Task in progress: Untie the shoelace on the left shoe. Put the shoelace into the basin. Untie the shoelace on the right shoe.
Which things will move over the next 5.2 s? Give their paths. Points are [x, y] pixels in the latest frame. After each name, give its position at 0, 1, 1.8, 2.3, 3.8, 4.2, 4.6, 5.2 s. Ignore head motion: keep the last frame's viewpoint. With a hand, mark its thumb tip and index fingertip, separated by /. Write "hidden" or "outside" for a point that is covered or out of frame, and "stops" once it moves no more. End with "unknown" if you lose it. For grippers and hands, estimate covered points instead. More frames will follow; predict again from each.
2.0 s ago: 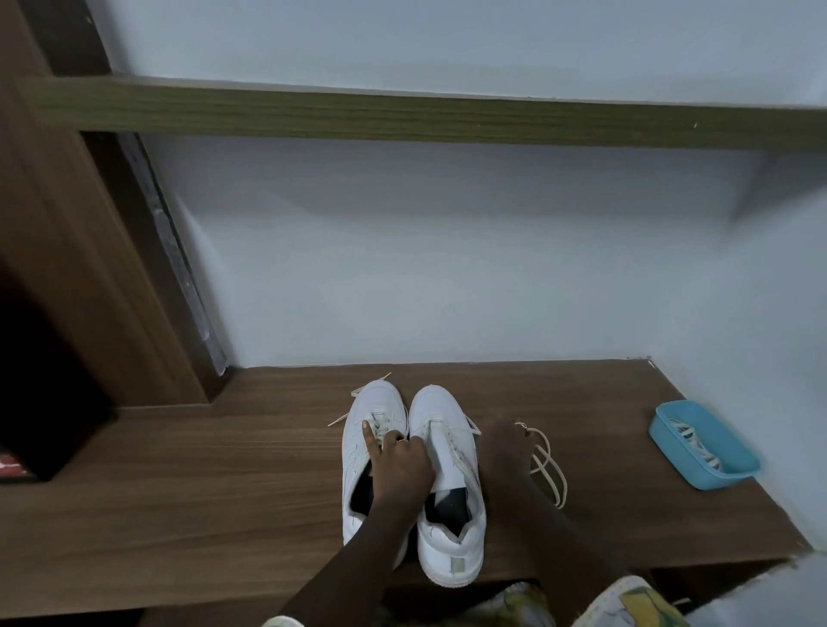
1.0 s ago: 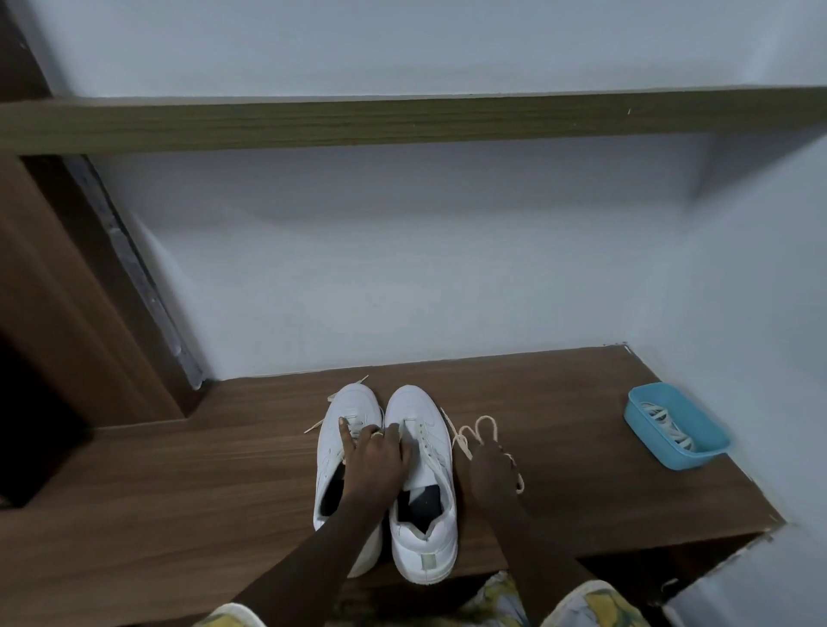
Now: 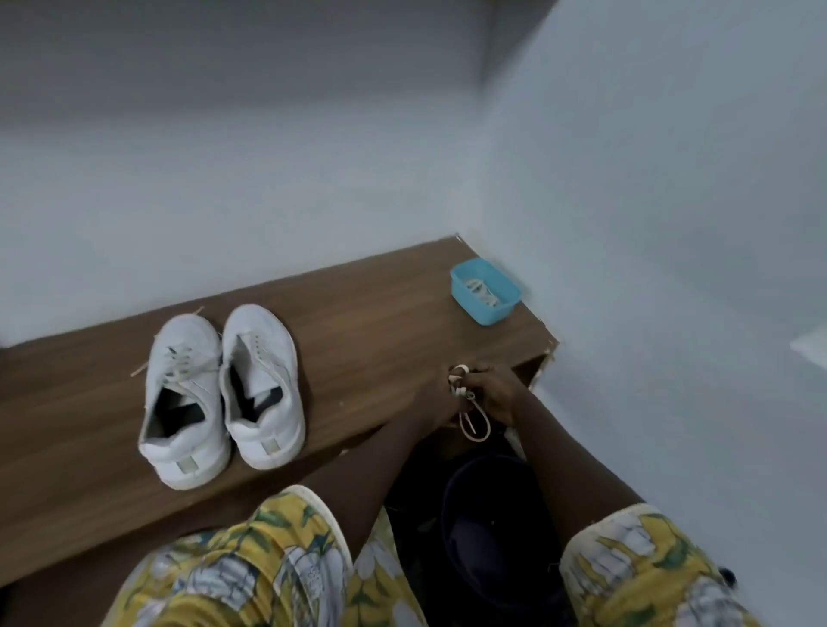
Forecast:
white sneaker: [262, 385] [262, 385] [261, 377] [288, 361] [206, 361] stops
off-white shoelace: [467, 398] [501, 554] hidden hidden hidden hidden hidden hidden
off-white shoelace: [178, 361] [178, 361] [178, 361] [178, 361] [173, 367] [172, 364] [163, 360] [163, 344]
left hand: [474, 406]/[460, 383] [494, 490]/[501, 476] [249, 371]/[222, 340] [272, 355]/[272, 340] [156, 373]/[167, 375] [146, 364]/[164, 380] [147, 341]/[153, 379] [108, 302]/[105, 320]
right hand: [456, 387]/[452, 381] [524, 481]/[516, 483] [274, 379]/[292, 366] [317, 343]/[326, 339] unknown

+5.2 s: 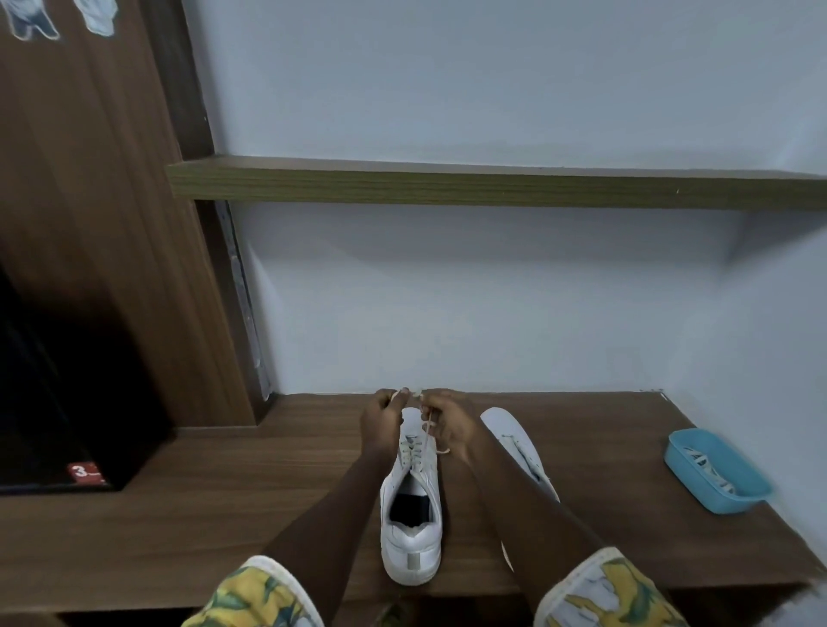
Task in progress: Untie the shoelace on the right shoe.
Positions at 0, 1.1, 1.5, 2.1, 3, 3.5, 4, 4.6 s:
off-white shoelace: [413, 433] [410, 454] [410, 461] [415, 456] [407, 448] stops
left hand: [404, 394]/[404, 409] [345, 303]/[361, 301] [388, 327]/[397, 338] [407, 466]/[400, 450] [392, 479]/[391, 492] [392, 471]/[396, 475] [398, 481]/[401, 477] [391, 478]/[396, 482]
right hand: [423, 398]/[420, 396] [485, 308]/[483, 303] [482, 324]/[474, 328] [438, 452]/[430, 444] [413, 454]/[409, 451] [413, 458]/[410, 464] [407, 456]/[411, 445] [426, 455]/[427, 460]

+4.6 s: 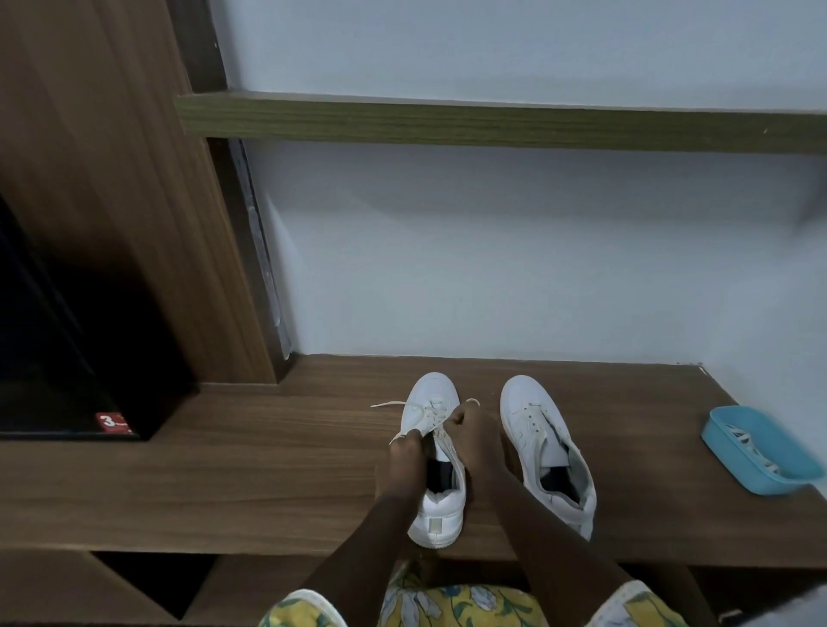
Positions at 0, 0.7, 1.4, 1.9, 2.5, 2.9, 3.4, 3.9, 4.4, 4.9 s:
off-white shoelace: [434, 414] [435, 410] [451, 426] [439, 410] [443, 414] [442, 415] [459, 426] [446, 417] [459, 425] [463, 426]
left hand: [414, 442]/[419, 445] [414, 446]/[423, 449] [419, 434]/[422, 438] [424, 441]/[429, 446] [422, 438]/[428, 441] [421, 440]/[430, 442] [423, 439]/[428, 441] [422, 441]/[428, 444] [425, 437]/[428, 441] [425, 439]/[425, 413]
right hand: [451, 420]/[451, 425] [427, 437]/[438, 436] [482, 429]/[487, 431] [455, 459]/[460, 451] [464, 453]/[467, 437] [472, 451]/[467, 444] [506, 445]/[508, 439] [471, 465]/[466, 454] [502, 418]/[497, 417] [529, 414]/[532, 417]

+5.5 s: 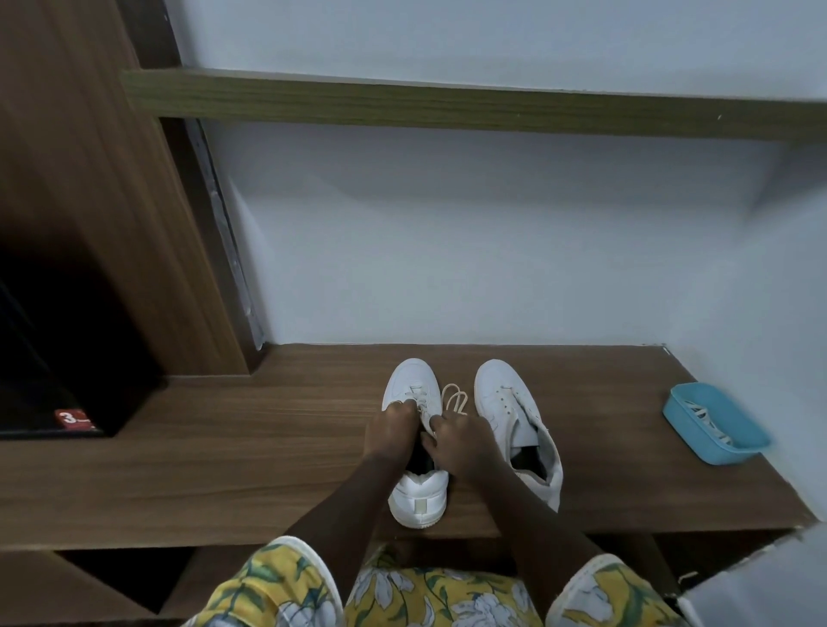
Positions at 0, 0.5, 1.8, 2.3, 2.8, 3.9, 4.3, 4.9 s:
off-white shoelace: [439, 399] [434, 401] [419, 404] [430, 406] [417, 406] [413, 406] [420, 399] [413, 406]
left hand: [407, 411]/[408, 416] [399, 407]/[401, 409] [375, 412]/[371, 396] [419, 406]/[414, 411] [369, 411]/[362, 397] [360, 407]/[357, 402] [419, 439]/[415, 440] [367, 398]/[366, 407]
right hand: [425, 433]/[443, 452] [436, 474]/[445, 461] [445, 502]/[453, 474] [443, 424]/[443, 421] [432, 452]/[442, 448] [442, 423]/[449, 431] stops

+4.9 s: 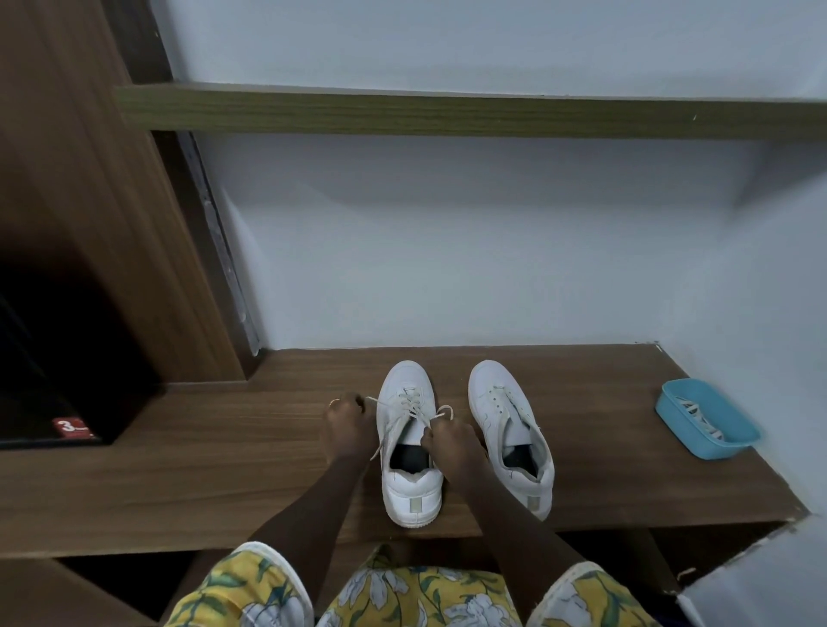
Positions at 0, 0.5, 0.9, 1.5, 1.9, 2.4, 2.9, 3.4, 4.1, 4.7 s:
off-white shoelace: [406, 407] [403, 404] [360, 417] [362, 417] [403, 405] [408, 405] [405, 403] [358, 423] [398, 409] [409, 406]
left hand: [361, 400]/[360, 409] [355, 411]/[347, 408] [413, 415]/[411, 415] [406, 402]/[403, 406] [395, 406]/[394, 387] [398, 426]/[396, 426] [387, 405]/[390, 386] [401, 443]/[400, 437] [357, 392]/[356, 398] [399, 401]/[393, 402]

